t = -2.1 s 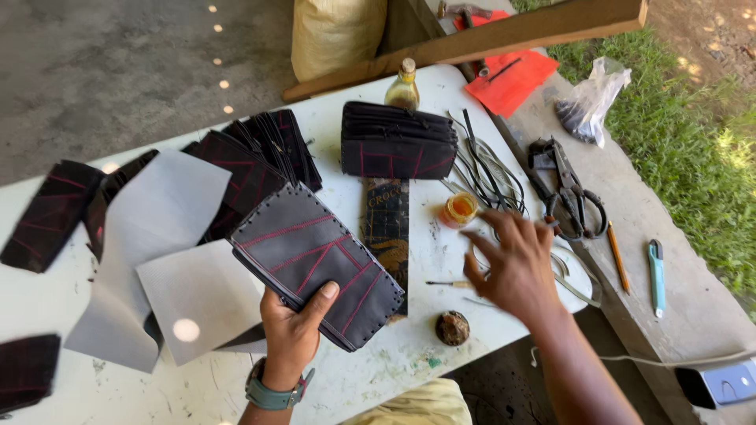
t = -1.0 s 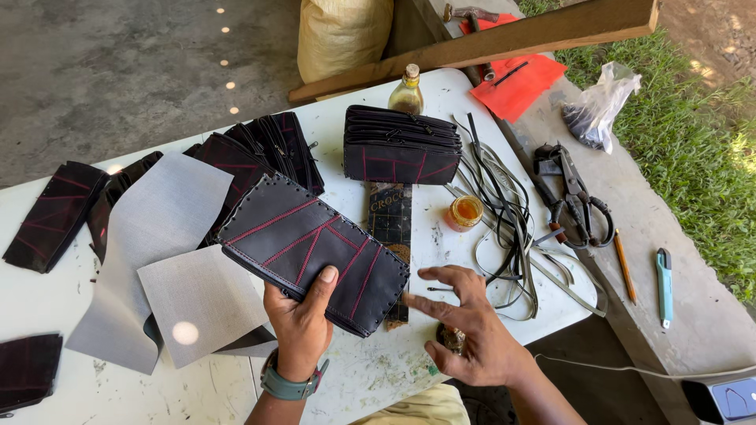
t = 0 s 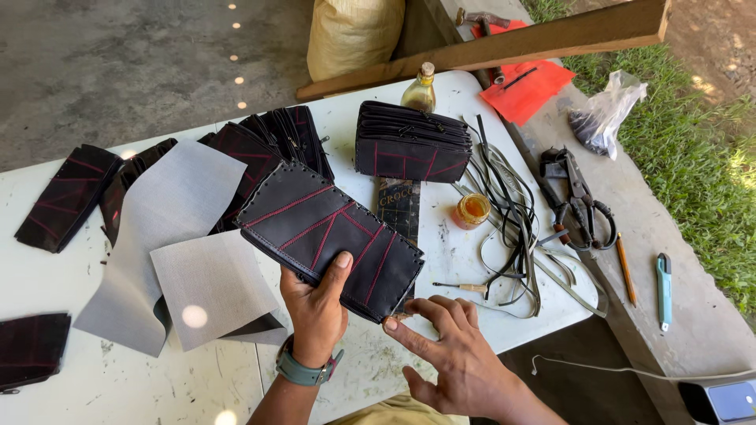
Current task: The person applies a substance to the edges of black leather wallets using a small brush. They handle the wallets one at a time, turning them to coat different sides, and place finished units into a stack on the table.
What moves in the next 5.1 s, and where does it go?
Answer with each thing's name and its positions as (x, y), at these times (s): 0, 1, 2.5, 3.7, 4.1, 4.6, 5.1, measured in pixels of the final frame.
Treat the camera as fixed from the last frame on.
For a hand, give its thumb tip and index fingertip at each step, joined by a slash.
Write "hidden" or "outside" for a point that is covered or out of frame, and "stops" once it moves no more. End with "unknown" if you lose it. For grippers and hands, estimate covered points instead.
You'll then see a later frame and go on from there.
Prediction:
black leather wallet with red stitching: (330, 241) (342, 255) (432, 169) (419, 163) stops
black leather wallet with red stitching: (246, 159) (246, 159) (246, 159) (263, 162) (332, 263) (334, 275) (408, 297)
small wooden-handled brush: (462, 286) (462, 286) (462, 286) (512, 215) (507, 194) (543, 207) (546, 246)
left hand: (344, 255)/(322, 232) (335, 258)/(336, 235) (409, 162)/(409, 155) (284, 169)/(286, 175) (313, 279)/(305, 263) (320, 271)/(313, 250) (394, 277)/(394, 252)
right hand: (412, 367)/(389, 316) (409, 311)/(388, 280) (509, 272)/(555, 233) (512, 257)/(515, 225) (498, 200)/(503, 168) (541, 219)/(550, 177) (534, 257)/(579, 213)

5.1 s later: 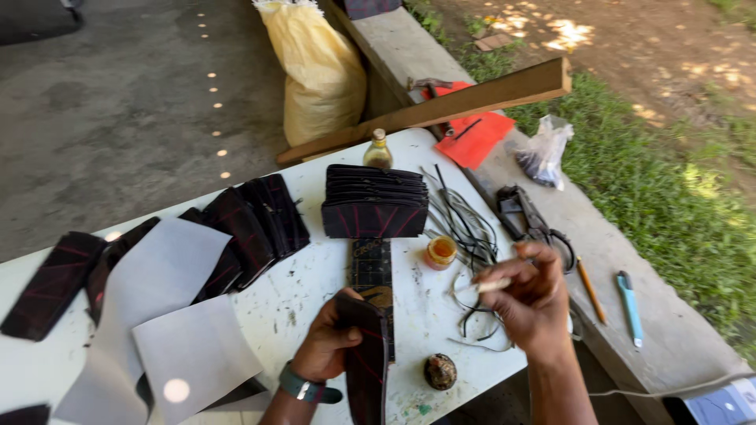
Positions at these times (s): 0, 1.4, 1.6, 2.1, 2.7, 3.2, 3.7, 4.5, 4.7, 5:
black leather wallet with red stitching: (365, 354) (348, 367) (351, 368) (344, 377) (307, 373) (278, 375) (328, 316) (327, 313) (324, 313) (314, 315)
small wooden-handled brush: (484, 287) (429, 368) (431, 356) (430, 350) (466, 242) (471, 244) (499, 257) (433, 324) (420, 352) (420, 366)
left hand: (360, 332)/(360, 305) (345, 370)/(346, 352) (345, 372)/(347, 354) (341, 368)/(340, 347) (305, 374)/(299, 364) (285, 404)/(282, 371) (337, 343)/(339, 314) (342, 341)/(343, 310) (340, 343)/(339, 312) (338, 347)/(330, 317)
right hand: (487, 295)/(519, 248) (455, 367)/(465, 331) (449, 360)/(465, 326) (453, 347)/(477, 321) (464, 245)/(473, 219) (472, 246)/(482, 224) (510, 272)/(537, 240) (441, 337)/(475, 320) (435, 359)/(466, 331) (442, 363)/(453, 333)

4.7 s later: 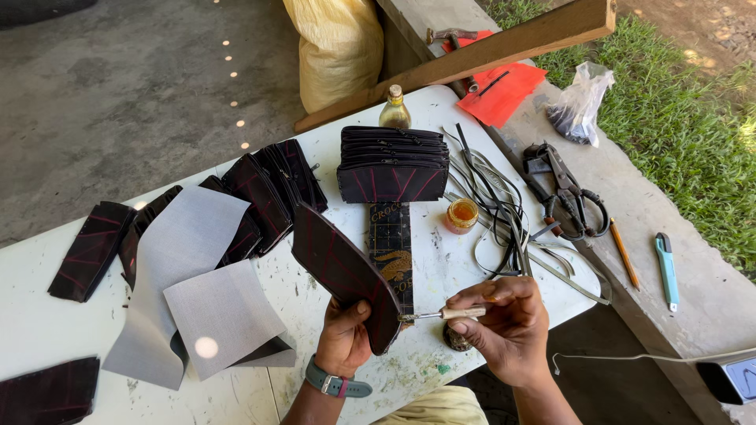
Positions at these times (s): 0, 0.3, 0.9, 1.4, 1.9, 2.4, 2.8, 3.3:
black leather wallet with red stitching: (348, 275) (339, 277) (336, 271) (350, 274) (343, 272) (325, 276) (351, 294) (355, 309)
small wooden-handled brush: (445, 314) (446, 328) (460, 335) (468, 288) (435, 326) (499, 272) (471, 279) (438, 310)
left hand: (364, 305)/(363, 276) (363, 309)/(355, 280) (357, 305)/(354, 279) (361, 305)/(363, 280) (358, 304)/(355, 280) (331, 305)/(331, 278) (350, 321)/(350, 285) (361, 316)/(363, 286)
right hand: (461, 322)/(495, 295) (468, 327)/(481, 297) (477, 338)/(499, 309) (477, 300)/(521, 285) (454, 326)/(466, 288) (524, 281)/(544, 250) (481, 292)/(495, 257) (442, 311)/(454, 281)

